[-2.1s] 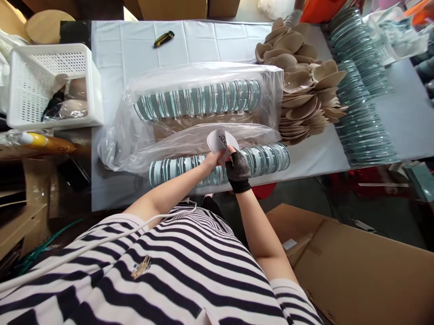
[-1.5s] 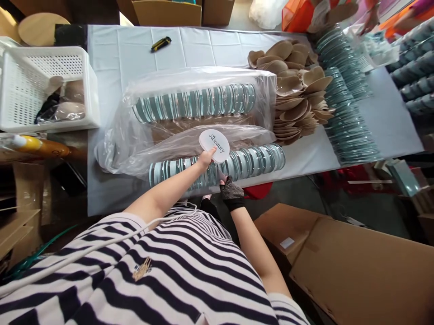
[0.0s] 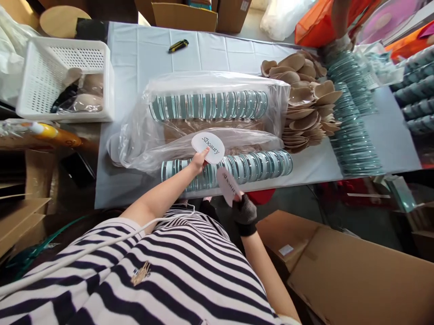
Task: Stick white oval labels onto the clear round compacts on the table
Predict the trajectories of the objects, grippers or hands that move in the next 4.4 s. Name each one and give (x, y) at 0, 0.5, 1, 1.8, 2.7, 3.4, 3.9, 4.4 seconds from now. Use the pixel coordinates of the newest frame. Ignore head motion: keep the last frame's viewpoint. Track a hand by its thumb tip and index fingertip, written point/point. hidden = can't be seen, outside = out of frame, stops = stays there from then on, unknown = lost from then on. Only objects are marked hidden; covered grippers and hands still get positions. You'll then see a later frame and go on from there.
stack of white oval labels: (208, 146) (201, 148) (203, 146) (206, 143) (195, 147) (192, 148) (194, 149) (189, 149)
white oval label: (229, 186) (212, 177) hidden hidden hidden hidden hidden hidden
white oval label: hidden hidden hidden (212, 149) (204, 177) hidden hidden hidden
left hand: (210, 148)/(211, 146) (205, 152)/(207, 147) (204, 150)/(205, 145) (212, 152)/(212, 148) (196, 150)/(197, 145) (193, 149)/(193, 145) (195, 150)/(195, 146) (192, 152)/(193, 150)
right hand: (236, 193)/(235, 188) (212, 184)/(215, 184) unknown

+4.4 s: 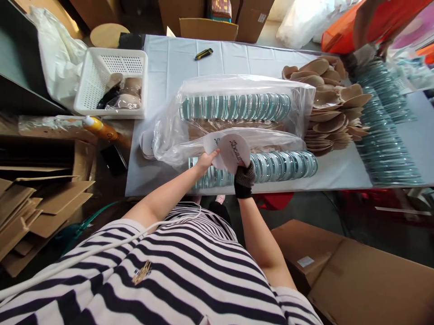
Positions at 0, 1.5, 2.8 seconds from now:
stack of white oval labels: (215, 146) (196, 142) (144, 139)
left hand: (218, 149)/(218, 147) (195, 142)/(197, 141) (150, 144)/(132, 135)
right hand: (238, 168)/(238, 163) (213, 166)/(210, 169) (219, 201)/(217, 194)

